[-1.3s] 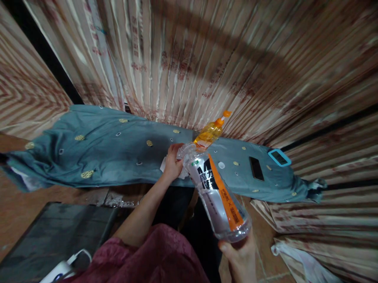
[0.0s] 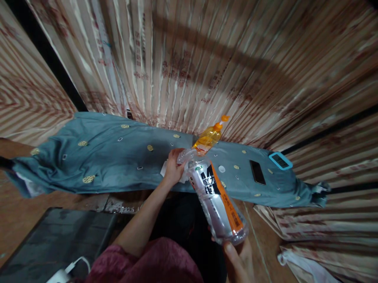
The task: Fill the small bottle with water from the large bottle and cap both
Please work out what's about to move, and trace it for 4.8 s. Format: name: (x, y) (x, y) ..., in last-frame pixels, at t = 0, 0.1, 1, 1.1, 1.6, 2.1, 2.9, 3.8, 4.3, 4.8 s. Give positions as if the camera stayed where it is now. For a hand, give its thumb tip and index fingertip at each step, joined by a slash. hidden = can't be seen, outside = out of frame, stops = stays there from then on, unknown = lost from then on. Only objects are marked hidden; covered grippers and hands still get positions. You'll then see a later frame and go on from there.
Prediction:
large clear bottle with orange and silver label: (216, 200) (216, 200) (218, 201) (218, 201) (217, 200) (219, 198) (222, 198) (224, 198) stops
right hand: (225, 237)/(227, 215) (226, 236)/(228, 216) (225, 238)/(228, 222) (224, 239)/(228, 221) (223, 238)/(226, 221) (227, 236)/(234, 214) (232, 232)/(236, 213) (235, 235)/(238, 213) stops

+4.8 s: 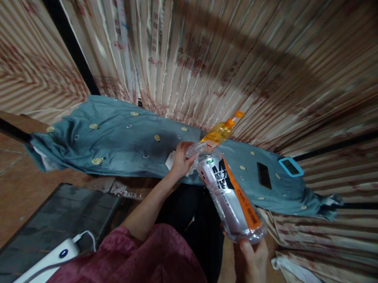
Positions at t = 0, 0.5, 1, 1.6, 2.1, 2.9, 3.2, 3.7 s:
right hand: (239, 234)/(241, 215) (241, 234)/(245, 212) (242, 232)/(247, 211) (241, 232)/(247, 210) (241, 233)/(246, 211) (238, 232)/(244, 211) (238, 234)/(242, 212) (238, 236)/(243, 214)

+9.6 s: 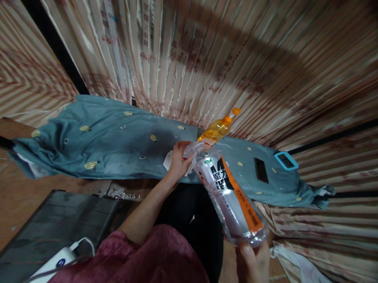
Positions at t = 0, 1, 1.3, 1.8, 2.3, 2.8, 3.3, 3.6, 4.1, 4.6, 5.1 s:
right hand: (241, 235)/(247, 213) (243, 237)/(244, 214) (239, 236)/(245, 215) (239, 236)/(244, 215) (236, 238)/(238, 219) (234, 242)/(234, 223) (238, 246)/(236, 221) (239, 246)/(236, 223) (237, 244)/(236, 221) (236, 244)/(235, 224) (239, 242)/(238, 224)

